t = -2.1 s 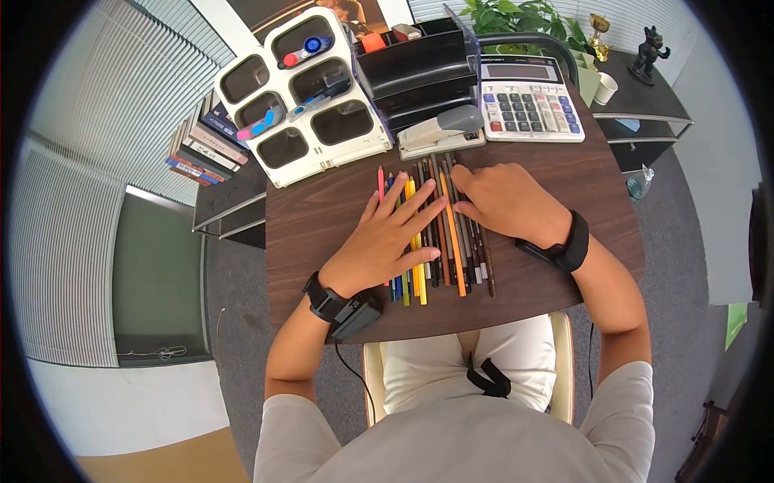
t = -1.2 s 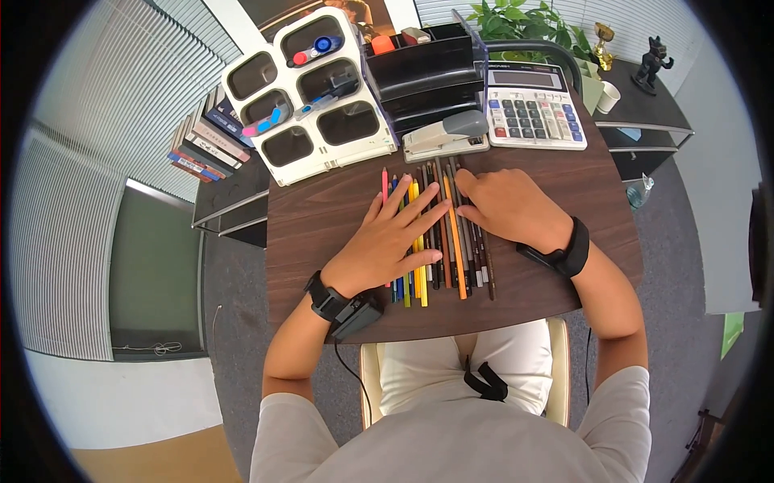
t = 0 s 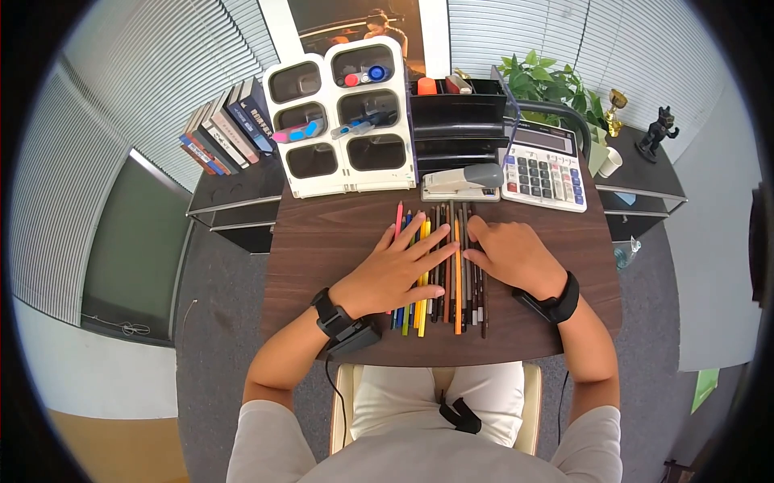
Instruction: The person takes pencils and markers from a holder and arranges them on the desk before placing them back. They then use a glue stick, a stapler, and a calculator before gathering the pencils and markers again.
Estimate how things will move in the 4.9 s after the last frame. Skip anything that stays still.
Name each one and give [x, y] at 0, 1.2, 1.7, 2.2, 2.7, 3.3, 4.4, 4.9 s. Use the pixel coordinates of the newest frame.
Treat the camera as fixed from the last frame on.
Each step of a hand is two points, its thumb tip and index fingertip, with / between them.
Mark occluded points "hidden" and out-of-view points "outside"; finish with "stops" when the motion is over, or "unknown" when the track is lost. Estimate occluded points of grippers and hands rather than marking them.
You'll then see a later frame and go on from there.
bunch of colored pencils: [444, 270] [444, 270] [443, 272] [433, 273] [417, 271] [461, 272] [467, 265] [423, 263]
pink pencil: [394, 256] [394, 256] [393, 257] [370, 259] [340, 264] [410, 250] [407, 252] [283, 251]
left hand: [439, 294]/[454, 245] [440, 295]/[455, 246] [439, 295]/[454, 245] [414, 297]/[428, 249] [391, 297]/[395, 244] [474, 306]/[495, 261] [477, 298]/[492, 250] [326, 253]/[318, 210]
right hand: [470, 252]/[481, 234] [471, 252]/[481, 234] [470, 253]/[482, 234] [473, 240]/[489, 239] [477, 237]/[494, 246] [506, 232]/[517, 247] [514, 221]/[516, 238] [509, 223]/[517, 239]

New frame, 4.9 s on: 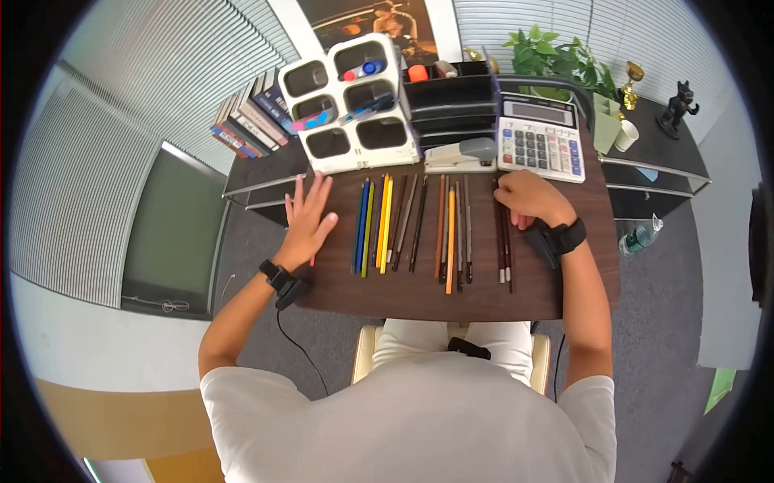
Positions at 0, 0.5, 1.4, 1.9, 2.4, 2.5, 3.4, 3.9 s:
bunch of colored pencils: [429, 229] [441, 230] [446, 230] [458, 235] [454, 243] [451, 244] [448, 253] [448, 253]
pink pencil: [307, 221] [333, 221] [387, 222] [413, 230] [417, 238] [411, 240] [405, 241] [414, 242]
left hand: [341, 221]/[334, 185] [424, 231]/[411, 185] [426, 245]/[434, 204] [456, 258]/[463, 212] [442, 238]/[441, 192] [427, 245]/[427, 198] [415, 261]/[383, 194] [423, 263]/[391, 194]
right hand: [501, 192]/[510, 207] [488, 195]/[501, 208] [480, 200]/[494, 212] [482, 198]/[493, 213] [492, 200]/[499, 208] [499, 215]/[506, 218] [402, 234]/[389, 228] [406, 231]/[394, 220]

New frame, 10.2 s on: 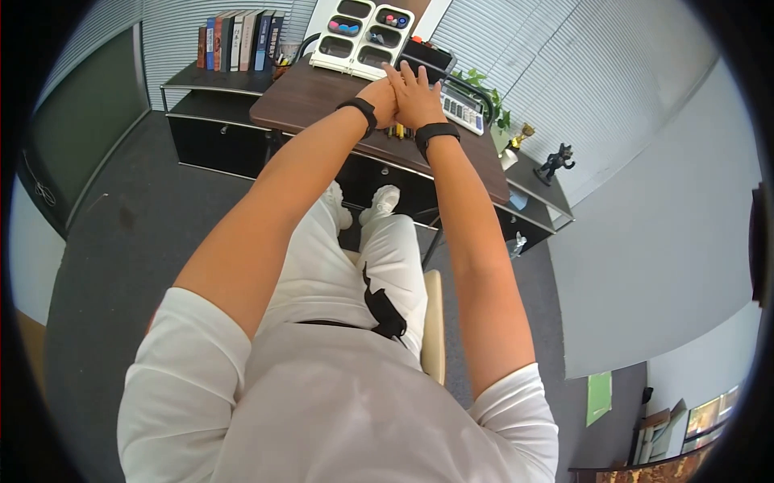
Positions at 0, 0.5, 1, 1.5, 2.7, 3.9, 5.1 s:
left hand: [398, 119]/[408, 96] [417, 95]/[428, 71] [415, 86]/[430, 65] [432, 81]/[447, 50] [415, 93]/[437, 63] [406, 113]/[413, 93] [403, 130]/[405, 110]
right hand: [396, 111]/[383, 65] [429, 75]/[427, 45] [436, 60]/[435, 47] [444, 50]/[445, 24] [433, 62]/[450, 25] [425, 89]/[432, 78] [426, 116]/[425, 96]

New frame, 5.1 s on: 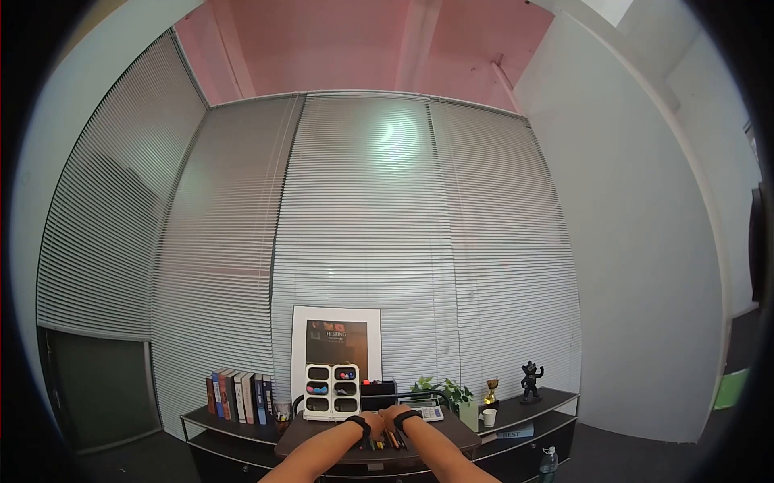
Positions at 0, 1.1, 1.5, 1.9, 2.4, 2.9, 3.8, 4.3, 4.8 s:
left hand: [380, 442]/[377, 431] [378, 451]/[376, 440] [376, 451]/[377, 438] [381, 445]/[378, 436] [359, 439]/[350, 422] [340, 445]/[327, 437] unknown
right hand: [389, 428]/[383, 417] [380, 435]/[377, 429] [382, 436]/[378, 428] [384, 433]/[379, 424] [393, 432]/[400, 417] [402, 441]/[414, 442] stops

